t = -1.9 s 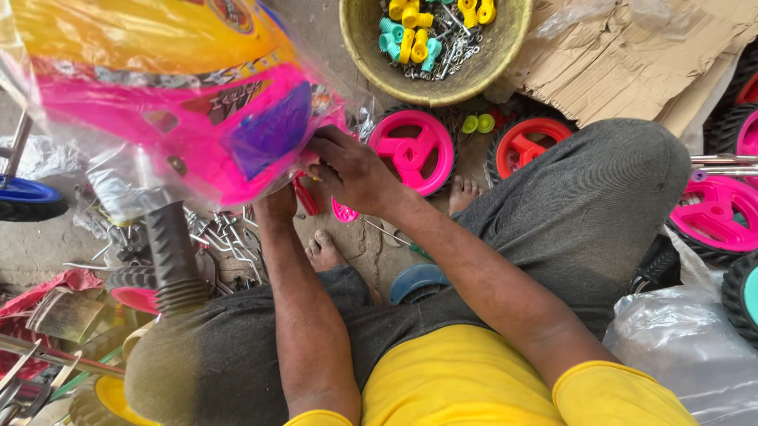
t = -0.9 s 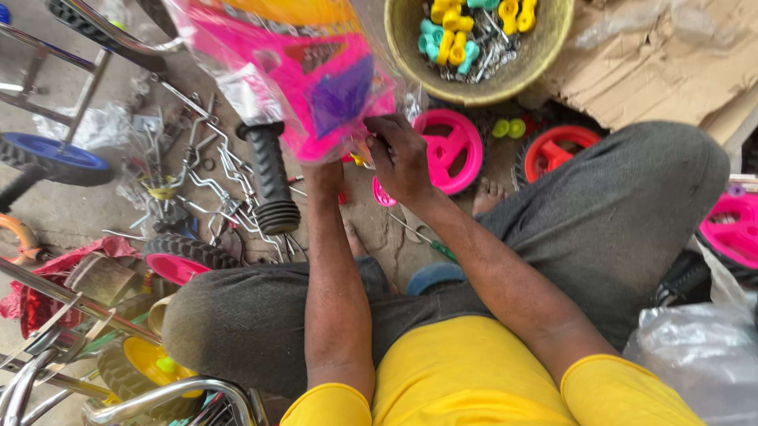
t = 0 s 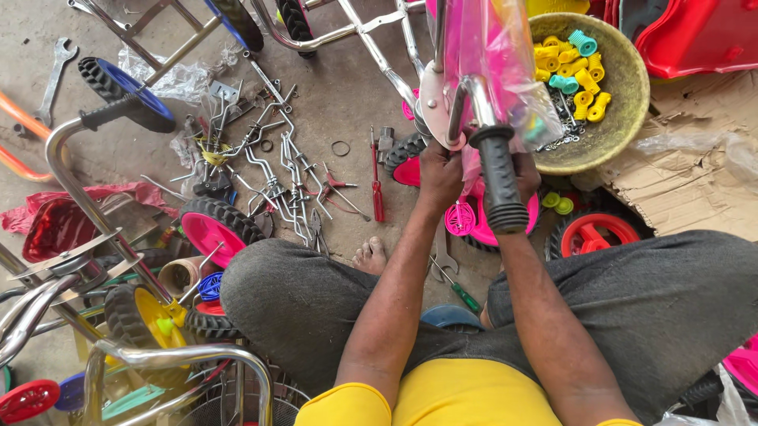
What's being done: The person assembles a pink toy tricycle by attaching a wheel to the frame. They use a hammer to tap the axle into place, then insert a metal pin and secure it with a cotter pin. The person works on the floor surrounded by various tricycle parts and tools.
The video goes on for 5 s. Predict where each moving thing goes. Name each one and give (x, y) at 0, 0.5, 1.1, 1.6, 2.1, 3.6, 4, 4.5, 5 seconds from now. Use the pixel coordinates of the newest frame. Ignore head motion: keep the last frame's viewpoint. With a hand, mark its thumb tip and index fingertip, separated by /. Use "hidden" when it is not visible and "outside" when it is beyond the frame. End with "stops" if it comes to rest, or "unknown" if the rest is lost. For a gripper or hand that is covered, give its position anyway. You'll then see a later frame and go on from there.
pink and yellow toy tricycle in plastic wrap: (456, 95) (462, 88) (437, 99) (327, 116) stops
small metal bolt: hidden hidden hidden hidden hidden hidden hidden (595, 113) (622, 114)
left hand: (461, 145)/(468, 132) (462, 143)/(461, 131) (460, 153)/(457, 141) (542, 206)/(539, 200) (539, 115)/(541, 107) (536, 141)/(537, 141) (530, 135)/(536, 132) (546, 112)/(546, 106) (549, 132)/(545, 133)
right hand: (493, 151)/(499, 145) (452, 176)/(477, 151) (486, 169)/(503, 150) (647, 136)/(655, 118) (520, 144)/(530, 125) (564, 132)/(561, 128) (546, 130)/(546, 127) (596, 116)/(597, 109) (622, 115)/(624, 113)

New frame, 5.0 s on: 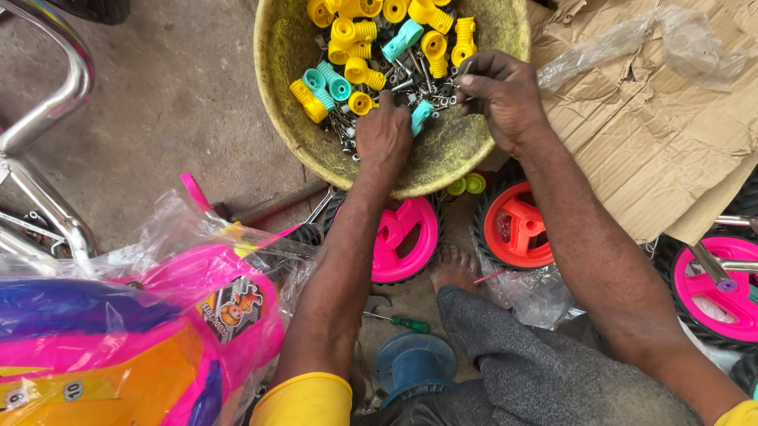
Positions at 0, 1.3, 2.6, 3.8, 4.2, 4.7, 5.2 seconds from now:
small metal bolt: (462, 73) (429, 114) (459, 92) (425, 127) (419, 136) (423, 137) (456, 95)
small metal nut: hidden hidden hidden (400, 127) (414, 130) (418, 131) hidden
left hand: (397, 116)/(394, 118) (400, 142)/(400, 122) (371, 143)/(375, 142) (399, 128)/(397, 129) (412, 136)/(410, 119) (415, 137)/(415, 120) (361, 110)/(353, 86)
right hand: (461, 77)/(464, 69) (438, 118)/(432, 110) (463, 93)/(461, 87) (430, 124)/(424, 120) (423, 135)/(420, 130) (427, 136)/(425, 129) (454, 102)/(453, 93)

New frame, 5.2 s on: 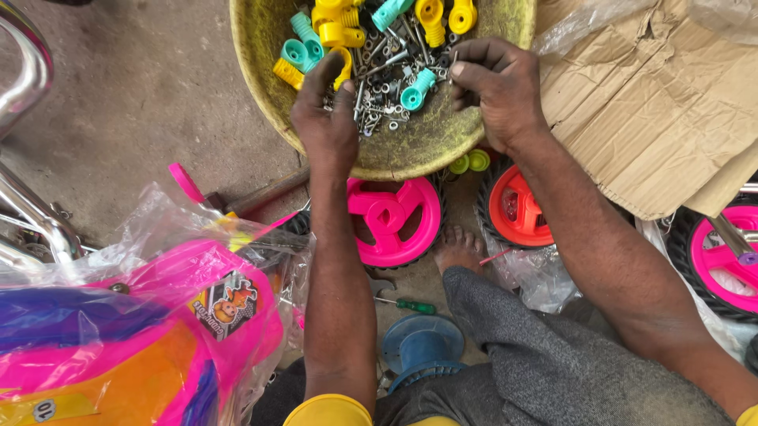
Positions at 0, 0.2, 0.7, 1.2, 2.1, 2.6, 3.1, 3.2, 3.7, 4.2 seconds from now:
pink and yellow toy tricycle in plastic wrap: (118, 314) (118, 314) (118, 314) (118, 314) (118, 314) (118, 314) (118, 314) (118, 314) (175, 200) (157, 218)
small metal bolt: (454, 63) (444, 74) (438, 84) (430, 94) (428, 101) hidden hidden hidden hidden hidden
small metal washer: hidden hidden (409, 110) (423, 95) (423, 102) hidden hidden hidden hidden hidden
left hand: (353, 85)/(343, 59) (368, 115)/(365, 113) (401, 109)/(400, 111) (417, 103)/(420, 105) (422, 108)/(422, 111) (417, 138)/(400, 122) (432, 321)/(414, 287) (412, 342)/(396, 312) (234, 374)/(222, 359) (218, 393)/(198, 376)
right hand: (451, 71)/(450, 61) (448, 76)/(446, 66) (442, 84)/(438, 77) (436, 95)/(428, 87) (434, 101)/(426, 91) (479, 53)/(478, 41) (477, 31)/(467, 3) (458, 33)/(450, 17) (497, 11)/outside (369, 371)/(335, 356)

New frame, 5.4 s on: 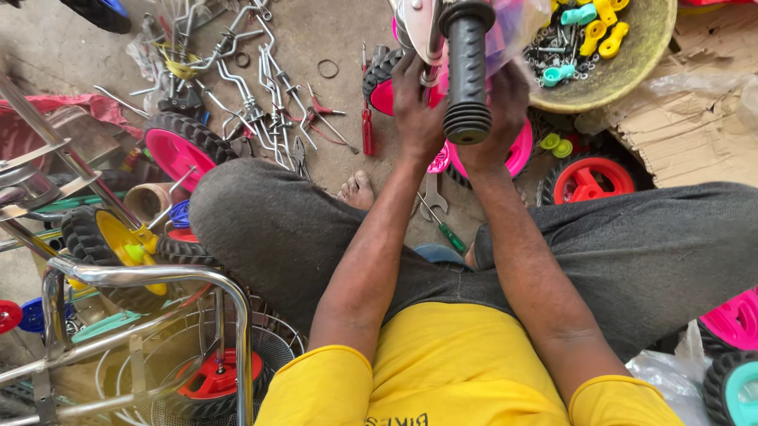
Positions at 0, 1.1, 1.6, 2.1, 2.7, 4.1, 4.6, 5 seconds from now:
pink and yellow toy tricycle in plastic wrap: (444, 41) outside outside outside outside outside outside outside
left hand: (450, 80)/(424, 52) outside (477, 2)/outside (492, 6)/(535, 10) (492, 18)/(532, 28) (509, 15)/(540, 45) (499, 9)/(540, 20) (513, 2)/(555, 33)
right hand: (456, 84)/(488, 60) outside outside outside outside (555, 7)/outside outside outside

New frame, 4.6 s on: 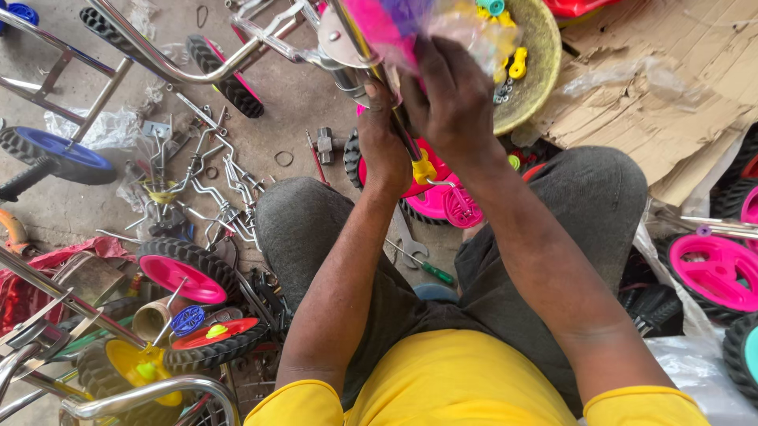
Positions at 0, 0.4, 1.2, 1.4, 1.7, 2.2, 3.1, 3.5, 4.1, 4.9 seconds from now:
pink and yellow toy tricycle in plastic wrap: (361, 47) (368, 60) (367, 58) (365, 54) (366, 51) (374, 41) (493, 68) (494, 72) (486, 73) (479, 74)
left hand: (365, 92)/(403, 88) (370, 85)/(417, 94) (369, 93)/(410, 85) (368, 91)/(411, 81) (373, 86)/(414, 77) (386, 73)/(419, 73) (489, 105)/(477, 141) (484, 106)/(474, 141) (478, 105)/(471, 138) (467, 104)/(468, 136)
right hand: (402, 65)/(413, 27) (412, 55)/(423, 27) (404, 61)/(419, 34) (401, 62)/(417, 36) (399, 62)/(417, 35) (413, 59)/(421, 33) (500, 104)/(505, 113) (502, 114)/(507, 123) (494, 114)/(488, 128) (481, 115)/(479, 119)

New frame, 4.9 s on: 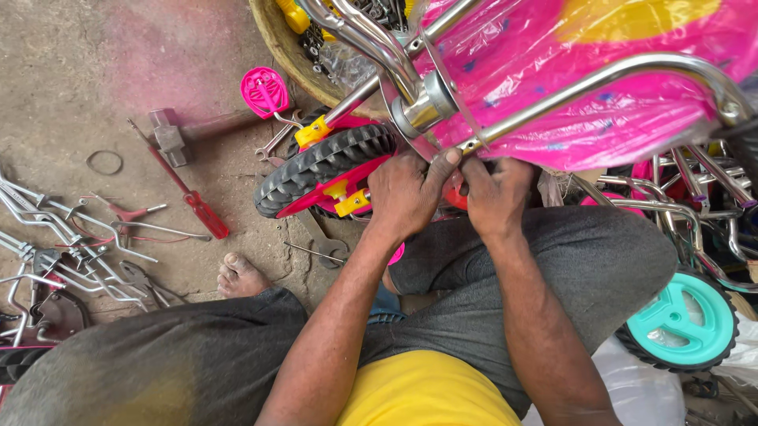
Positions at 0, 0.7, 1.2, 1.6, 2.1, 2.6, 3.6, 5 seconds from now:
pink and yellow toy tricycle in plastic wrap: (462, 95) (461, 96) (461, 109) (463, 113) (455, 103) (449, 100) (452, 101) (418, 136)
left hand: (456, 153)/(443, 176) (462, 156)/(434, 177) (456, 166)/(429, 185) (455, 164)/(430, 185) (449, 160)/(416, 191) (442, 158)/(415, 169) (418, 166)/(419, 136) (415, 189)/(418, 168)
right hand: (464, 155)/(459, 157) (465, 156)/(461, 150) (466, 165)/(462, 158) (463, 164)/(458, 160) (453, 163)/(449, 153) (459, 164)/(447, 157) (429, 166)/(431, 180) (426, 187)/(432, 181)

